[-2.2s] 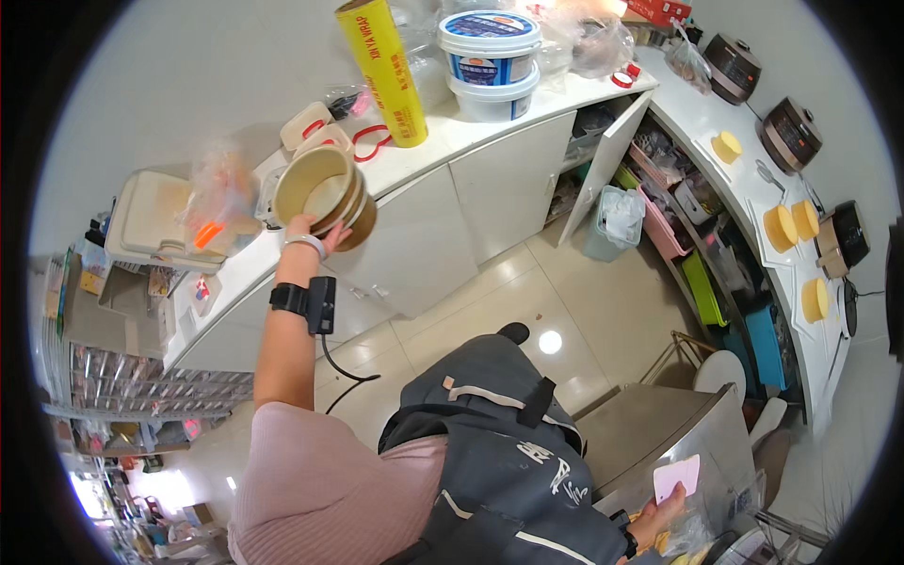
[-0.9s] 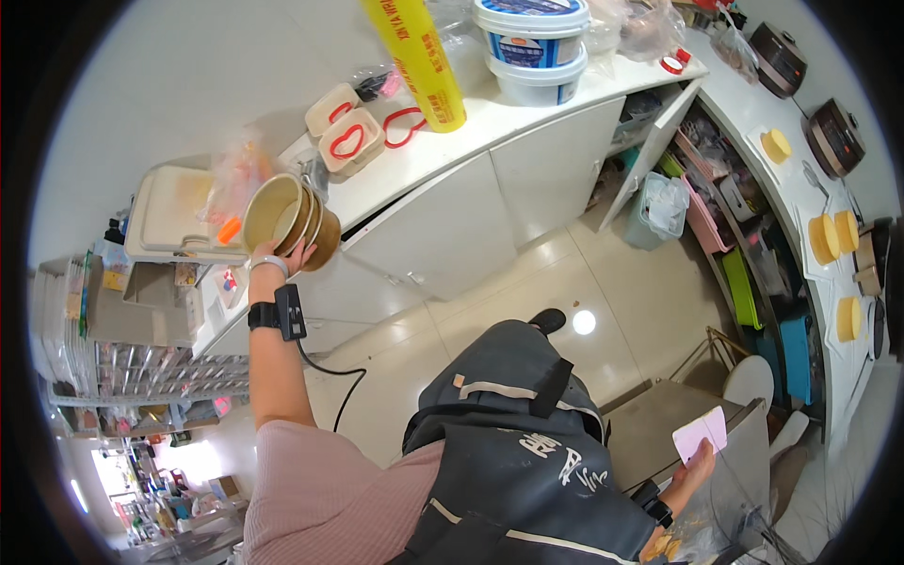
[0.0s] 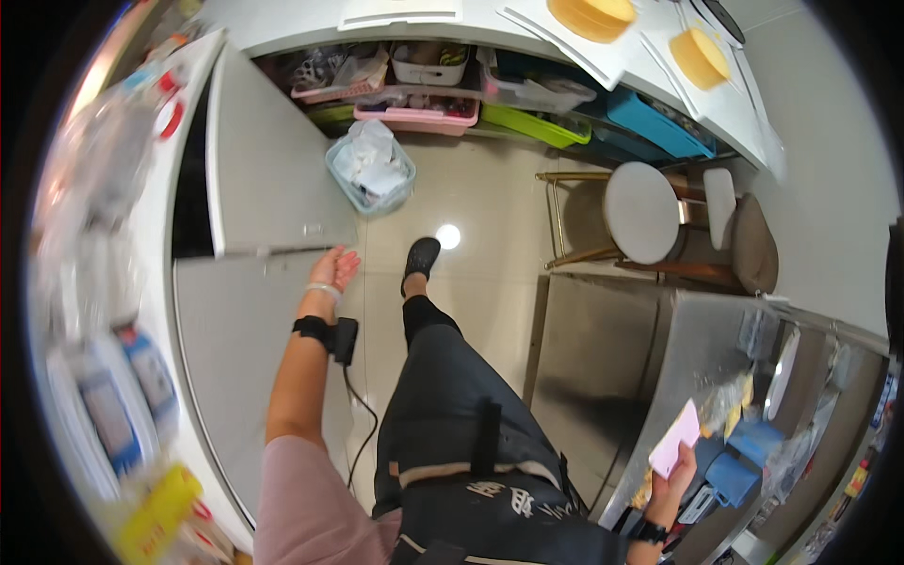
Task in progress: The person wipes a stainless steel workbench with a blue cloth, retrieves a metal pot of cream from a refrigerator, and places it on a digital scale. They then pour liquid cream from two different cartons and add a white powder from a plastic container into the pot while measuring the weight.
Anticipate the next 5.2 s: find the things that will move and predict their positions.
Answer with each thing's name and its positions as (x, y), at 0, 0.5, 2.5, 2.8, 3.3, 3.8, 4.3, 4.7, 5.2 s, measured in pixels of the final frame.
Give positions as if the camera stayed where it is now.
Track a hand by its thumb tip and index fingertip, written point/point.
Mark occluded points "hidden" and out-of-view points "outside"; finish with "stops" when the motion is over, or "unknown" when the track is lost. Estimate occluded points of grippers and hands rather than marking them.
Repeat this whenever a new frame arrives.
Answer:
pink plastic scraper: (675, 438) (612, 341) (615, 487) (627, 514) (683, 429) (673, 453) (660, 478) (625, 458) (617, 482)
pale green lined trash bin: (371, 168) (374, 182) (539, 435) (541, 427) (551, 438) (565, 446) (557, 443) (554, 441) (549, 434)
pile of orange cake scraps: hidden hidden (667, 465) (667, 465) (660, 459) (584, 426) (574, 428) (568, 425) (562, 421)
crumpled clear plastic wrap: hidden hidden (659, 494) (659, 494) (675, 456) (569, 459) (545, 452) stops
left hand: (340, 247)/(344, 247) (353, 195)/(344, 197) (491, 447)/(494, 435) (497, 439)/(503, 429) (507, 456)/(508, 445) (522, 461)/(525, 450) (511, 459)/(513, 447) (510, 459)/(514, 445) (503, 452)/(508, 438)
right hand: (684, 442)/(684, 424) (620, 341)/(619, 333) (616, 494)/(617, 484) (631, 516)/(634, 516) (676, 440)/(685, 430) (565, 455)/(577, 447) (662, 482)/(670, 475) (622, 464)/(635, 455) (616, 485)/(620, 481)

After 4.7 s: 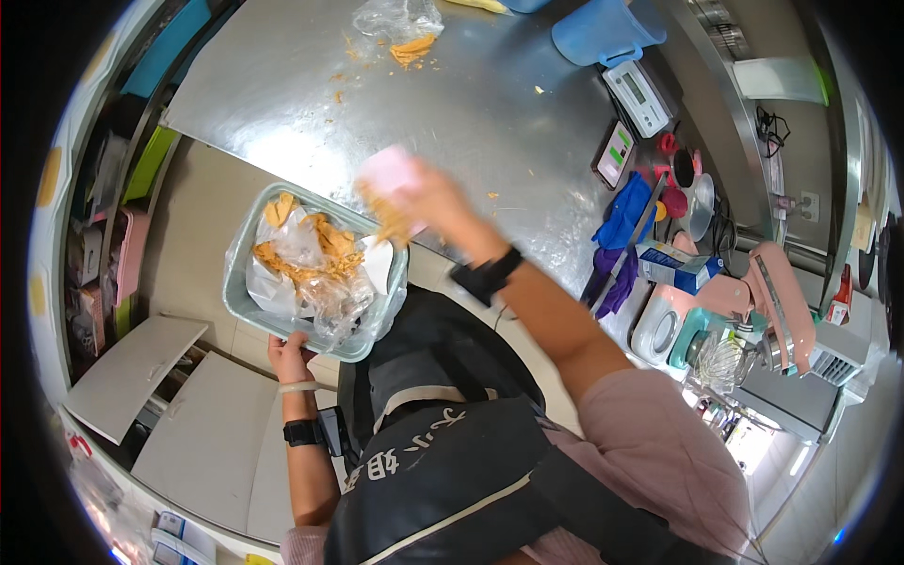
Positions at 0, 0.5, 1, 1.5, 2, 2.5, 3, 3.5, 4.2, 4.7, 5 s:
pink plastic scraper: (393, 186) (464, 200) (569, 136) (450, 26) (287, 180) (331, 146) (381, 114) (432, 87) (341, 126) (262, 218) (574, 117)
pale green lined trash bin: (316, 271) (311, 271) (299, 265) (289, 265) (279, 246) (276, 240) (274, 243) (278, 252) (272, 250) stops
pile of orange cake scraps: (311, 246) (305, 250) (298, 245) (287, 245) (294, 248) (284, 209) (278, 197) (282, 240) (288, 237) (256, 215) (273, 226)
crumpled clear plastic wrap: (322, 282) (321, 286) (304, 292) (300, 297) (297, 282) (296, 284) (295, 285) (294, 287) hidden hidden hidden
crumpled clear plastic wrap: (395, 18) (395, 18) (395, 18) (408, 13) (236, 186) (241, 238) (217, 248) (296, 171) (266, 237) (266, 264) (265, 268)
left hand: (301, 333)/(293, 319) (298, 333)/(289, 319) (282, 326)/(275, 312) (273, 325)/(266, 316) (264, 308)/(258, 295) (265, 300)/(260, 288) (266, 304)/(259, 290) (263, 314)/(256, 300) (258, 311)/(253, 299) (255, 305)/(249, 291) (250, 308)/(242, 295)
right hand: (395, 194)/(406, 166) (464, 203)/(473, 193) (572, 134)/(586, 135) (454, 23)/(458, 7) (298, 180)/(290, 158) (285, 261)/(284, 257) (262, 250)/(251, 240) (437, 89)/(452, 71) (345, 126)/(354, 97) (286, 232)/(277, 216) (574, 112)/(589, 111)

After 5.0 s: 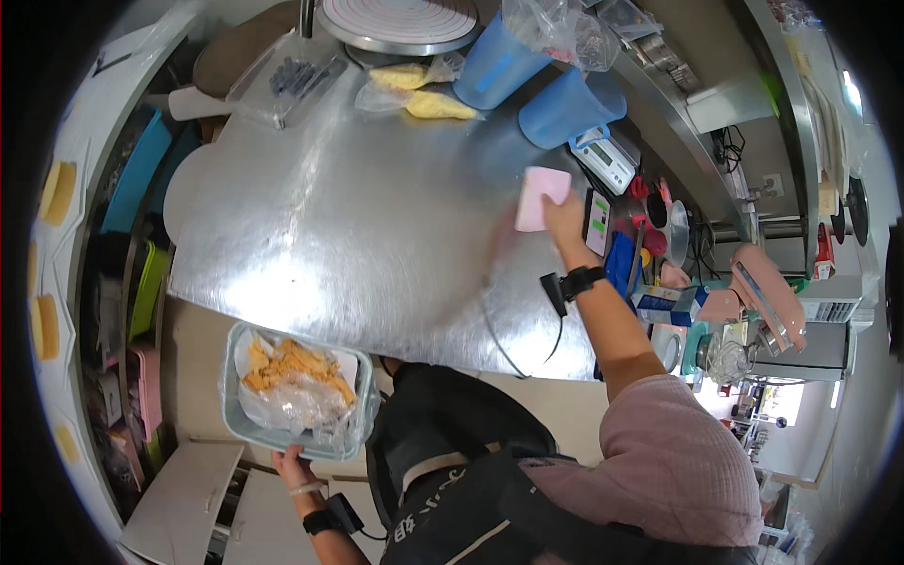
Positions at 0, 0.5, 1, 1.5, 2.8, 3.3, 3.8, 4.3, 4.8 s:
pink plastic scraper: (542, 199) (436, 144) (306, 219) (240, 266) (586, 294) (412, 239) (425, 225) (386, 389) (369, 453)
pale green lined trash bin: (298, 391) (292, 399) (291, 390) (281, 386) (288, 393) (291, 399) (300, 398) (314, 419) (310, 469)
pile of orange cake scraps: (294, 366) (287, 373) (283, 364) (272, 360) (297, 369) (296, 373) (293, 373) (304, 406) (313, 467)
crumpled clear plastic wrap: (297, 404) (292, 411) (295, 403) (287, 398) (290, 402) (291, 405) (299, 410) (318, 426) (319, 477)
left hand: (296, 444)/(284, 433) (295, 456)/(282, 443) (294, 448)/(285, 437) (285, 444)/(276, 433) (287, 445)/(278, 439) (292, 451)/(282, 442) (305, 448)/(296, 450) (330, 451)/(323, 449) (325, 492)/(320, 491)
right hand: (542, 196)/(555, 188) (436, 139)/(448, 135) (307, 220)/(312, 193) (249, 275)/(251, 263) (589, 291)/(600, 294) (413, 258)/(424, 248) (428, 222)/(436, 203) (396, 388)/(389, 371) (378, 450)/(369, 442)

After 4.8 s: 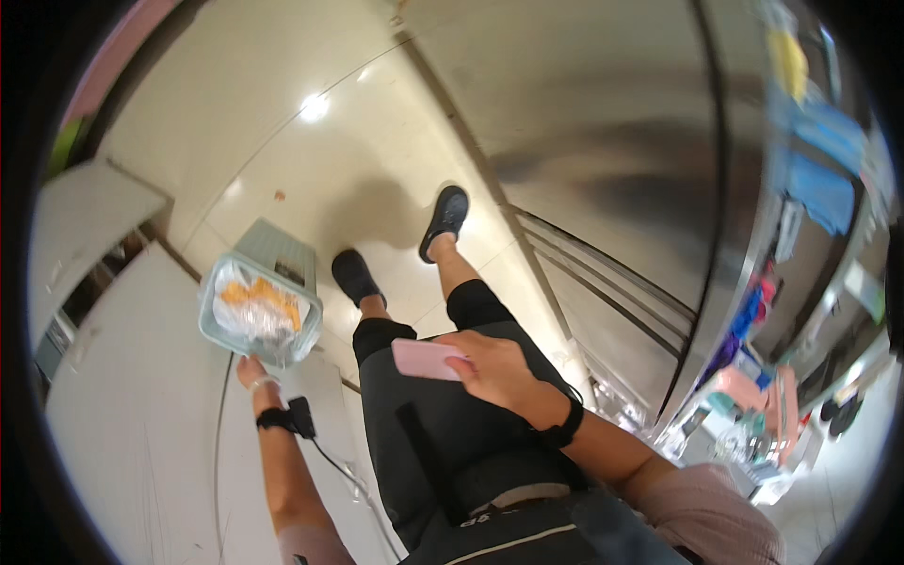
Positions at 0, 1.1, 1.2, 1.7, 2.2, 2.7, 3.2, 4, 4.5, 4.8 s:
pink plastic scraper: (429, 359) (537, 362) (549, 360) (543, 386) (548, 385) (431, 357) (504, 378) (494, 397) (422, 424) (414, 454)
long black-handled knife: hidden (747, 340) (748, 326) (741, 310) stops
purple cloth: (713, 364) (713, 364) (713, 364) (692, 375) (717, 377) stops
blue cloth: (737, 328) (737, 328) (737, 328) (737, 328) (736, 316) (767, 371) (765, 226) (774, 103) (772, 76) hidden
left hand: (256, 349)/(246, 343) (545, 358)/(520, 356) (559, 355)/(534, 356) (549, 383)/(532, 389) (552, 388)/(538, 385) (408, 363)/(398, 360) (493, 389)/(480, 383) (475, 411)/(457, 402) (391, 441)/(384, 428) (389, 475)/(384, 463)
right hand: (451, 361)/(443, 341) (696, 356)/(703, 359) (705, 337)/(709, 340) (695, 388)/(684, 384) (729, 311)/(714, 318) (772, 371)/(764, 367) (763, 205)/(770, 213) (772, 83)/(773, 71) (751, 54)/(760, 34) unknown

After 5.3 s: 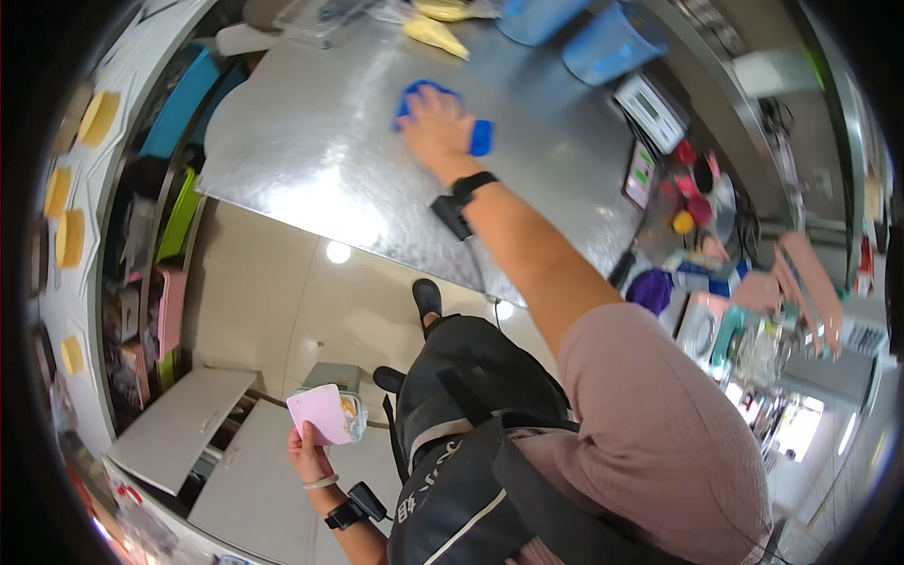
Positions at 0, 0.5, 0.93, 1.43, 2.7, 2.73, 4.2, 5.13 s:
pink plastic scraper: (319, 415) (316, 449) (319, 438) (306, 469) (312, 506) (312, 514) (223, 337) hidden
blue cloth: (439, 117) (434, 241) (544, 196) (284, 477) (298, 481) (296, 481) (311, 87) (533, 187)
left hand: (303, 424)/(308, 421) (303, 460)/(305, 451) (310, 457)/(312, 449) (321, 482)/(312, 474) (320, 518)/(313, 513) (322, 526)/(316, 522) (202, 371)/(196, 358) unknown
right hand: (406, 123)/(413, 100) (399, 244)/(397, 224) (518, 173)/(539, 159) (306, 463)/(286, 467) (292, 479)/(287, 474) (290, 479)/(287, 477) (280, 132)/(272, 113) (514, 267)/(539, 241)

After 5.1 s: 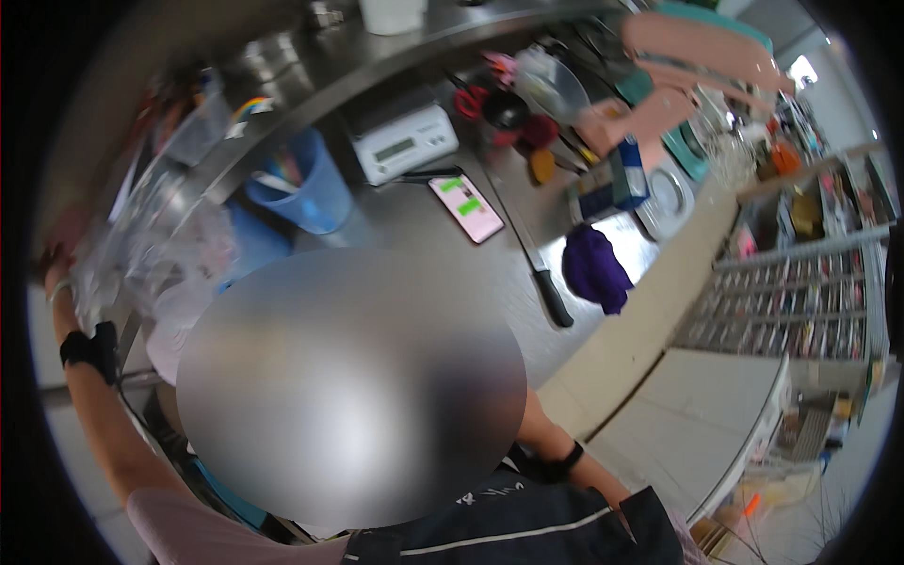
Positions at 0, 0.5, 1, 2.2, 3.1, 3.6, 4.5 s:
long black-handled knife: (525, 243) (525, 243) hidden (515, 363) (342, 375) stops
blue cloth: (425, 355) (530, 286) (553, 329) (539, 373) (508, 187) (484, 167) (521, 309)
smartphone with lit screen: (465, 206) (465, 206) (465, 206) (465, 206) (465, 206) (426, 280) (402, 321)
small black-handled spatula: (421, 177) (421, 177) (421, 177) (421, 177) (421, 177) (421, 177) (363, 192)
right hand: (481, 411)/(472, 385) (535, 306)/(542, 284) (553, 325)/(546, 308) (544, 347)/(542, 335) (500, 203)/(510, 172) (464, 184)/(460, 166) (538, 333)/(523, 320)

